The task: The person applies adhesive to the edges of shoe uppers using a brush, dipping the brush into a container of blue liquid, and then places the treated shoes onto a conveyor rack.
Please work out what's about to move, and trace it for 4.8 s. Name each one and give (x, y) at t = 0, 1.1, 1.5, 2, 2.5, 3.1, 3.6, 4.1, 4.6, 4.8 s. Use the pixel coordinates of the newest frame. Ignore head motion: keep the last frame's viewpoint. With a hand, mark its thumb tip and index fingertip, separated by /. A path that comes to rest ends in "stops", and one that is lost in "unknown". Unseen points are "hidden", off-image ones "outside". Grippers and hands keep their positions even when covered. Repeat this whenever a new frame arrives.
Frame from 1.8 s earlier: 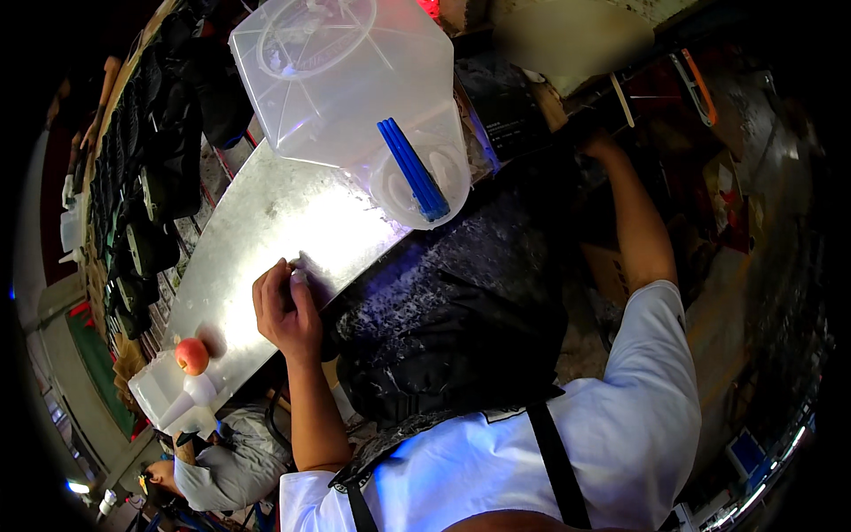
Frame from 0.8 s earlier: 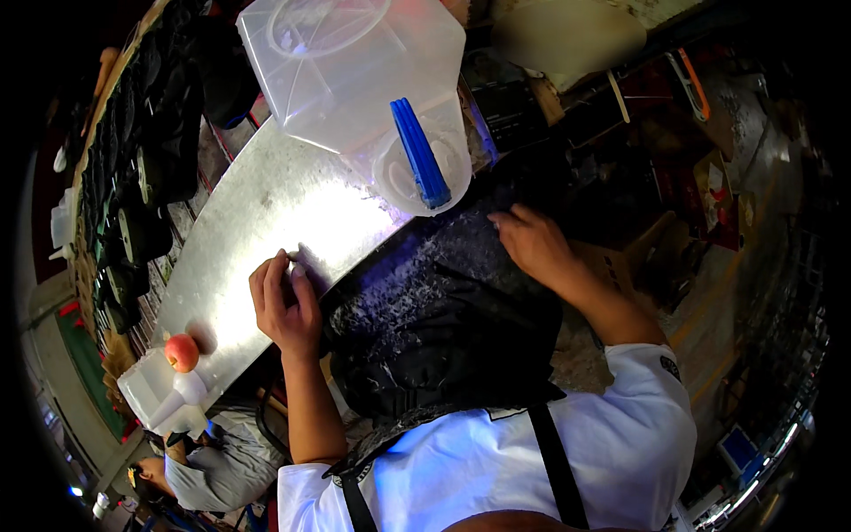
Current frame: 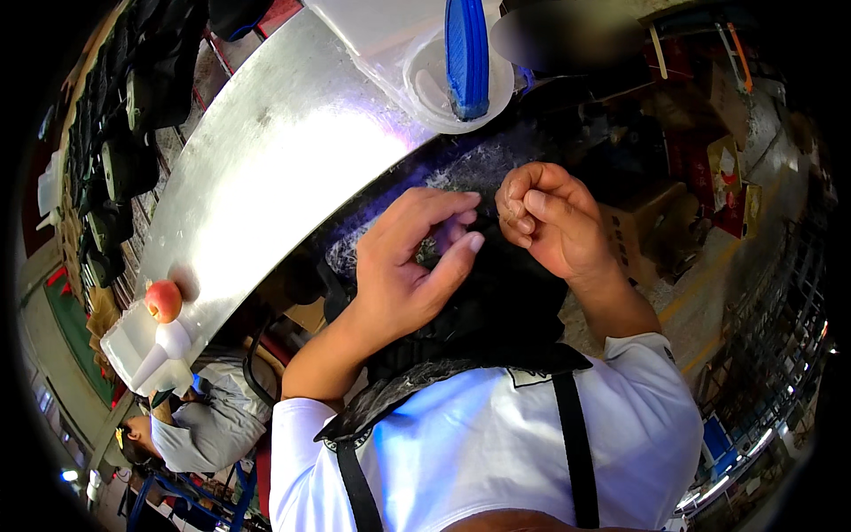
left hand: (470, 240)/(468, 206) (212, 246)/(217, 247) (469, 276)/(469, 253) (435, 263)/(441, 248) (474, 284)/(479, 255) (478, 269)/(479, 255) (476, 269)/(471, 266) (405, 281)/(403, 282) (414, 291)/(411, 268) (419, 299)/(427, 275)
right hand: (534, 198)/(519, 195) (545, 228)/(535, 232) (516, 240)/(504, 242) (527, 237)/(512, 239) (574, 221)/(561, 225) (563, 222)/(548, 224) (554, 243)/(537, 240) (554, 239)/(536, 245) (490, 249)/(474, 252) (463, 254)/(449, 231)

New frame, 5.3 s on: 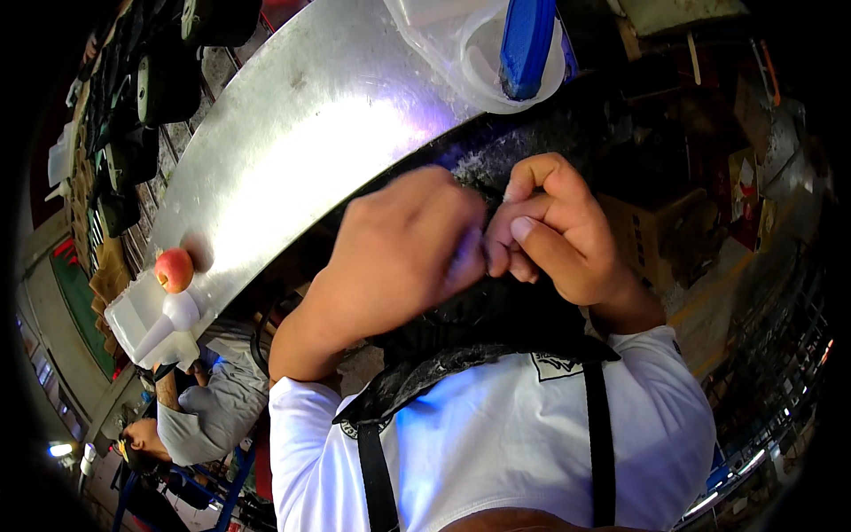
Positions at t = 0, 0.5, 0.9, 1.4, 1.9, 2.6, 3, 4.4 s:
left hand: (459, 227)/(461, 213) (483, 226)/(489, 201) (474, 224)/(478, 212) (458, 220)/(456, 218) (466, 257)/(461, 255) (460, 237)/(462, 213) (437, 246)/(444, 232) (370, 215)/(366, 197)
right hand: (517, 224)/(508, 197) (518, 212)/(506, 210) (503, 234)/(497, 218) (494, 240)/(482, 223) (516, 212)/(493, 203) (488, 238)/(479, 225) (480, 240)/(469, 231) (469, 211)/(460, 195)

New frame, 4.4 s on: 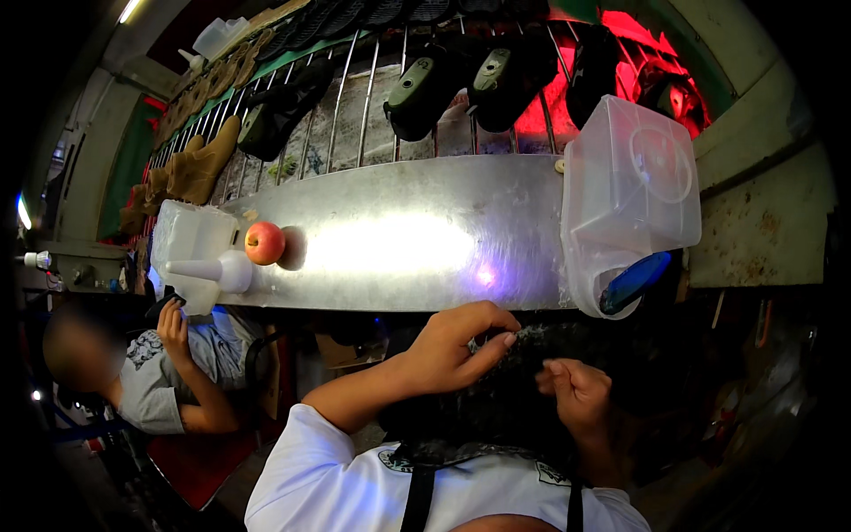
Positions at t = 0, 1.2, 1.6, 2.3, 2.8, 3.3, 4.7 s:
blue-green glue brush: (634, 282) (634, 282) (625, 305) (642, 299) (637, 299) (631, 303) (535, 303)
black and gray mesh shoe upper: (428, 90) (431, 101) (393, 116) (426, 176) (336, 212) (372, 282) (425, 319)
left hand: (508, 339)/(513, 327) (446, 95)/(448, 75) (411, 130)/(367, 47) (470, 234)/(427, 127) (408, 264)/(371, 202) (375, 262)/(383, 207) (439, 369)/(410, 380)
right hand: (548, 368)/(547, 355) (647, 314)/(668, 274) (625, 318)/(633, 287) (639, 292)/(643, 286) (637, 296)/(641, 286) (633, 305)/(634, 290) (538, 323)/(538, 299)

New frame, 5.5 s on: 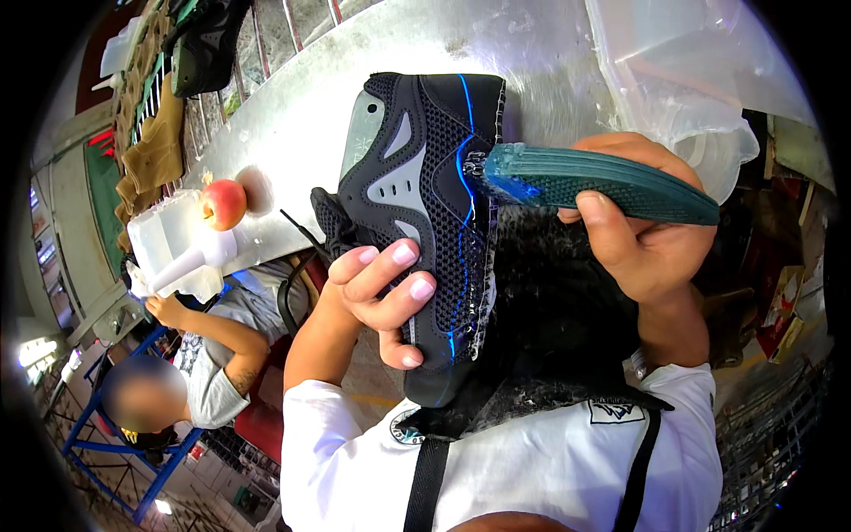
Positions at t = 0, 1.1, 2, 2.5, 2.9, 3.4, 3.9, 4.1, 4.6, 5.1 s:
blue-green glue brush: (596, 182) (580, 284) (599, 356) (581, 424) (623, 274) (680, 279) (641, 445) (633, 477) (623, 525) hidden
black and gray mesh shoe upper: (425, 219) (426, 227) (434, 244) (443, 269) (451, 294) (458, 288) (467, 283) (478, 287) (507, 253) (581, 156)
left hand: (447, 317)/(403, 368) (458, 320)/(414, 366) (443, 284)/(444, 362) (443, 298)/(443, 320) (437, 244)/(413, 242) (446, 238)/(425, 243) (448, 234)/(439, 224) (456, 231)/(452, 207) (483, 205)/(490, 98) (518, 186)/outside
right hand: (584, 196)/(581, 164) (576, 297)/(577, 252) (584, 378)/(599, 329) (585, 446)/(593, 393) (663, 323)/(617, 290) (703, 330)/(672, 238) (634, 468)/(657, 415) (630, 498)/(652, 447) outside/(660, 508) unknown

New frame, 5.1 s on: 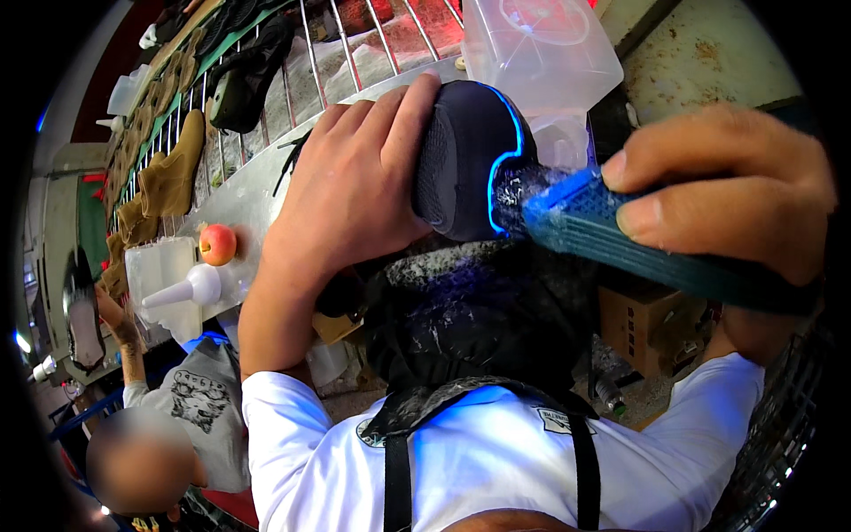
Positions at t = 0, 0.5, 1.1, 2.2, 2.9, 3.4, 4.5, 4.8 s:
blue-green glue brush: (652, 246) (702, 162) (617, 83) (510, 151) (484, 157) (470, 175) (556, 109) (605, 167)
black and gray mesh shoe upper: (459, 160) (460, 117) (411, 101) (376, 132) (370, 140) (359, 148) (317, 127) (291, 161)
left hand: (434, 191)/(439, 75) (414, 179)/(439, 43) (385, 201)/(405, 30) (422, 151)/(414, 68) (428, 124)/(394, 48) (380, 159)/(376, 62) (354, 204)/(338, 124) (344, 240)/(294, 175)
right hand: (668, 275)/(658, 219) (704, 211)/(684, 132) (646, 147)/(622, 71) (530, 169)/(506, 144) (499, 171)/(473, 145) (485, 189)/(457, 166) (604, 124)/(556, 106) (613, 161)/(613, 148)

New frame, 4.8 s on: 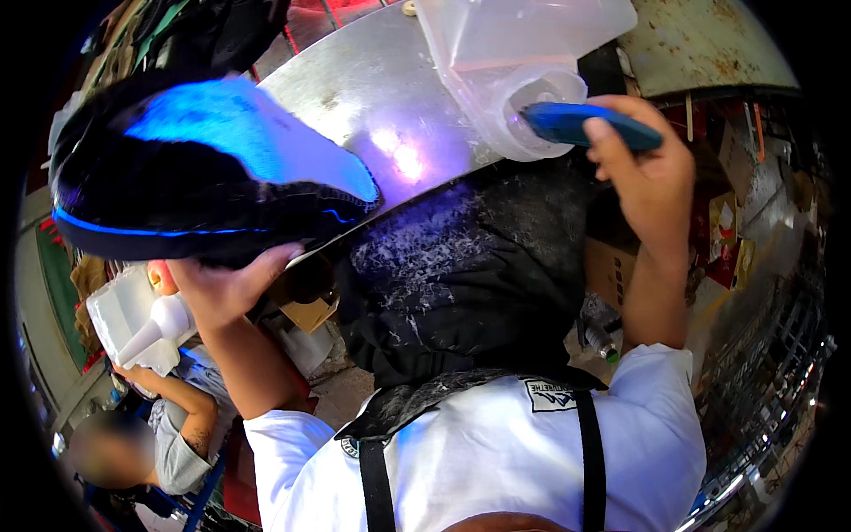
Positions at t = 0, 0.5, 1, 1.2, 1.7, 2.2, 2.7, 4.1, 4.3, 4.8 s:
blue-green glue brush: (589, 126) (582, 127) (503, 168) (467, 165) (509, 190) (517, 243) (509, 263) (590, 269) (602, 239) (587, 135)
black and gray mesh shoe upper: (213, 173) (225, 167) (336, 222) (338, 235) (328, 246) (332, 248) (326, 242) (328, 235) (329, 225) (314, 238)
left hand: (290, 247)/(220, 187) (280, 251)/(192, 180) (274, 261)/(267, 122) (283, 277)/(270, 124) (297, 303)/(266, 126) (302, 302)/(272, 128) (292, 287)/(266, 130) (243, 209)/(266, 129) (230, 197)/(265, 140) (222, 227)/(259, 196)
right hand: (600, 120)/(597, 103) (608, 113)/(590, 114) (571, 136)/(514, 146) (544, 190)/(474, 154) (537, 225)/(508, 147) (535, 268)/(511, 204) (526, 290)/(506, 234) (608, 314)/(552, 240) (600, 282)/(527, 212) (563, 208)/(459, 144)

